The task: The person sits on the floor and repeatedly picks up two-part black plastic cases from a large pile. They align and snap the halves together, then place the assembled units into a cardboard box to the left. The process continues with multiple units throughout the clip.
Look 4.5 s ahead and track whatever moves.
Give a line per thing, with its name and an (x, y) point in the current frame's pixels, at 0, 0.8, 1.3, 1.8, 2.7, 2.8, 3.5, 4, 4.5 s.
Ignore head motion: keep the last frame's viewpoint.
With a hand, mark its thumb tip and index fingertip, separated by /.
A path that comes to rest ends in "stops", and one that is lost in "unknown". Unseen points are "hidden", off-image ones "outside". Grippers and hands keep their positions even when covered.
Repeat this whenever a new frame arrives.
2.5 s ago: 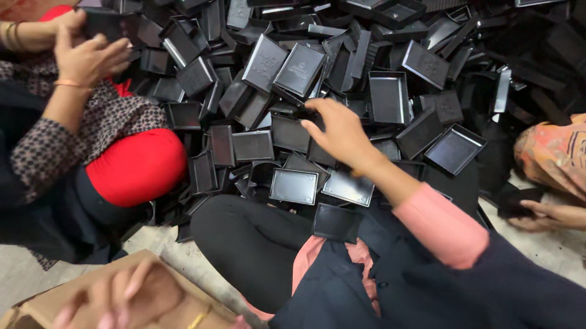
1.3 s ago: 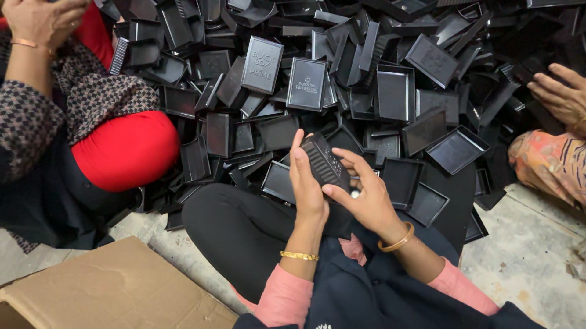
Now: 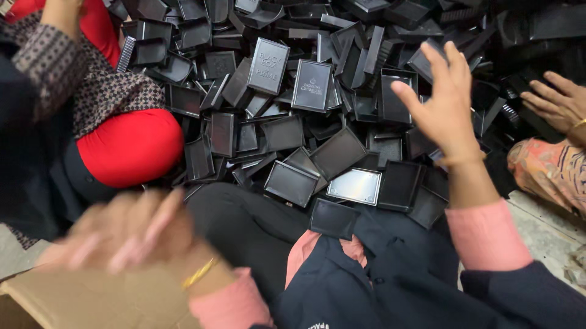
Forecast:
black embossed case lid: hidden (413, 109) (310, 170) (295, 172) (286, 174) (289, 172) (306, 161) hidden hidden
black case base: hidden (323, 159) (294, 184) (283, 190) (275, 185) (280, 186) (306, 180) hidden hidden
left hand: (50, 259)/(79, 241) (325, 145)/(320, 131) (264, 156)/(288, 131) (253, 161)/(275, 135) (243, 162)/(265, 134) (246, 162)/(269, 134) (290, 157)/(277, 163) (48, 328)/outside (312, 124)/(298, 93)
right hand: (393, 87)/(424, 48) (428, 117)/(455, 96) (314, 198)/(324, 163) (301, 202)/(303, 160) (298, 210)/(294, 166) (298, 205)/(295, 161) (331, 181)/(317, 167) (345, 156)/(331, 134) (339, 57)/(360, 8)

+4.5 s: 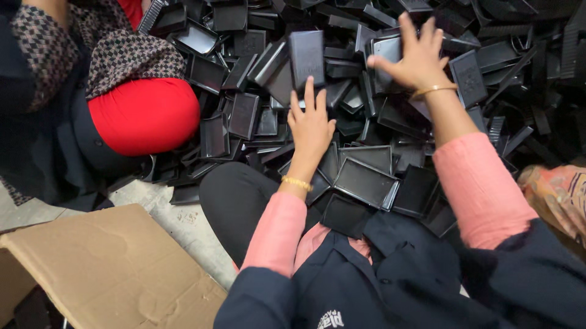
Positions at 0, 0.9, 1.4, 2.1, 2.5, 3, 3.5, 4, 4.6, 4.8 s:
black ribbed case lid: hidden hidden (325, 97) (344, 176) (346, 178) (353, 175) (337, 191) (277, 188) hidden hidden
black case base: hidden hidden (370, 181) (354, 175) (354, 173) (333, 180) (341, 181) (280, 180) hidden hidden
black case base: hidden hidden hidden (342, 101) (342, 101) (342, 101) (342, 101) (342, 101) (351, 111) (332, 131)
left hand: (332, 122)/(324, 89) (337, 52)/(340, 31) (333, 110)/(325, 94) (337, 174)/(330, 144) (338, 172)/(332, 146) (318, 167)/(331, 148) (330, 162)/(314, 172) (267, 180)/(259, 167) (348, 118)/(351, 100) (312, 124)/(315, 105)
right hand: (372, 59)/(402, 11) (401, 155)/(409, 130) (375, 208)/(364, 173) (348, 189)/(357, 157) (344, 189)/(352, 157) (350, 187)/(361, 154) (352, 194)/(338, 190) (358, 190)/(349, 173) (386, 185)/(377, 174) (418, 79)/(436, 50)

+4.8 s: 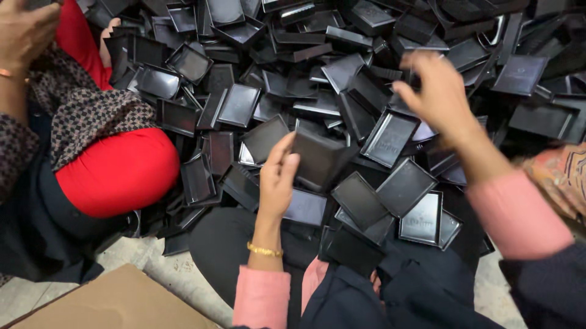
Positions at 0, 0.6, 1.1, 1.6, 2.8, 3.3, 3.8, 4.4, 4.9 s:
black case base: (318, 159) (292, 182) (321, 199) (343, 202) outside hidden hidden hidden hidden
black embossed case lid: hidden hidden (387, 95) (359, 182) outside hidden hidden hidden hidden
black plastic case: hidden hidden hidden hidden hidden hidden (325, 190) (335, 191) (331, 218)
left hand: (296, 154)/(295, 134) (272, 175)/(285, 146) (277, 176)/(305, 163) (308, 165)/(339, 145) (131, 297)/(140, 306) (278, 165)/(270, 166) (307, 185)/(296, 156) (311, 188)/(318, 161) (292, 185)/(293, 204)
right hand: (394, 88)/(407, 57) (385, 116)/(383, 97) (381, 95)/(386, 68) (368, 197)/(372, 162) (376, 200)/(365, 166) (312, 180)/(323, 157) (343, 204)/(346, 175) (348, 227)/(352, 186) (354, 235)/(357, 207)

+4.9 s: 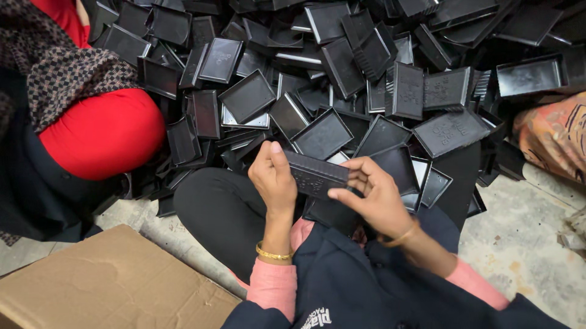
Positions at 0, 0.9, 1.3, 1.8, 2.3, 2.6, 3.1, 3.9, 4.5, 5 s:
black case base: (322, 137) (330, 144) (324, 167) (324, 167) (325, 168) (327, 162) (329, 171) outside hidden hidden
black ribbed case lid: hidden hidden (364, 140) (353, 157) (336, 163) (347, 159) (337, 169) outside hidden hidden
black case base: hidden hidden hidden hidden hidden hidden hidden (328, 164) (307, 143) (289, 170)
left hand: (273, 143)/(276, 163) (320, 128)/(310, 121) (314, 166)/(318, 131) (297, 139)/(323, 126) (302, 141)/(326, 126) (306, 142)/(324, 121) (311, 145)/(334, 127) (113, 279)/(113, 305) (315, 148)/(313, 139) (271, 162)/(272, 137)
right hand: (337, 192)/(342, 166) (375, 150)/(355, 136) (375, 139)/(376, 117) (348, 186)/(370, 142) (340, 192)/(347, 155) (349, 188)/(360, 148) (346, 198)/(348, 157) (408, 169)/(405, 152) (420, 137)/(422, 131) (378, 142)/(386, 117)

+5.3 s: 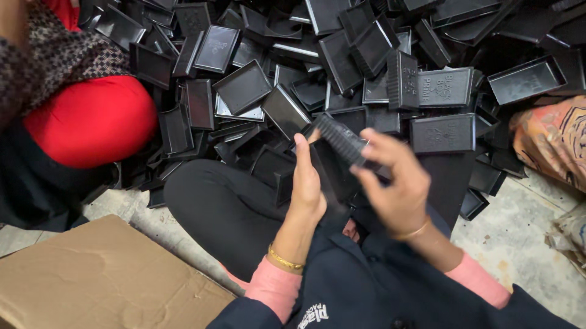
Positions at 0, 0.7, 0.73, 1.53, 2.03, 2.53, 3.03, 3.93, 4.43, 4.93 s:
black embossed case lid: (350, 148) (329, 164) (330, 163) hidden hidden hidden hidden hidden hidden hidden
black case base: hidden hidden hidden (319, 141) (283, 127) (233, 157) (289, 161) (317, 166) (329, 167) hidden
left hand: (295, 137)/(325, 125) (282, 139)/(321, 122) (283, 140)/(322, 124) (80, 277)/(72, 274) (279, 126)/(265, 114) (190, 153)/(209, 117) (246, 135)/(279, 126) (287, 132)/(311, 112) (313, 138)/(300, 148) (46, 301)/(67, 275)
right hand: (363, 166)/(375, 148) (343, 205)/(353, 189) (342, 206)/(353, 187) (381, 124)/(383, 105) (381, 176)/(371, 155) (337, 148)/(334, 137) (345, 157)/(338, 137) (334, 184)/(337, 142) (345, 180)/(338, 160) (312, 139)/(323, 114)

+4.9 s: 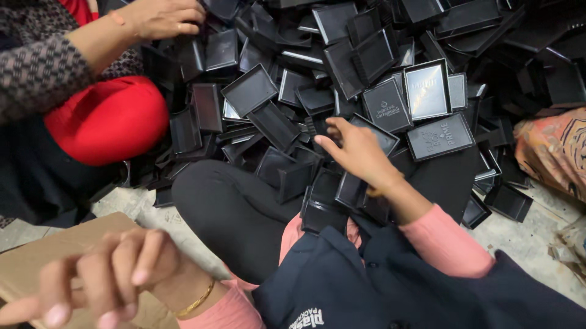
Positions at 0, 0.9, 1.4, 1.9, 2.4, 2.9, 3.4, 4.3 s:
black plastic case: hidden (332, 154) (329, 159) (320, 168) hidden hidden hidden hidden
black ribbed case lid: hidden hidden hidden hidden hidden (223, 133) (297, 171) (315, 168)
black case half with logo: (387, 106) (387, 106) (387, 106) (387, 106) (387, 106) (400, 107) (328, 151) (326, 160)
left hand: (69, 285)/(91, 261) (299, 132)/(314, 117) (300, 132)/(321, 113) (303, 137)/(287, 154) (157, 194)/(192, 187) (238, 144)/(227, 133) (287, 141)/(312, 121) (301, 136)/(312, 112)
right hand: (317, 142)/(328, 119) (333, 181)/(351, 126) (331, 184)/(338, 138) (333, 187)/(334, 172) (372, 120)/(381, 96) (389, 132)/(405, 98) (329, 183)/(337, 140) (328, 189)/(333, 147)

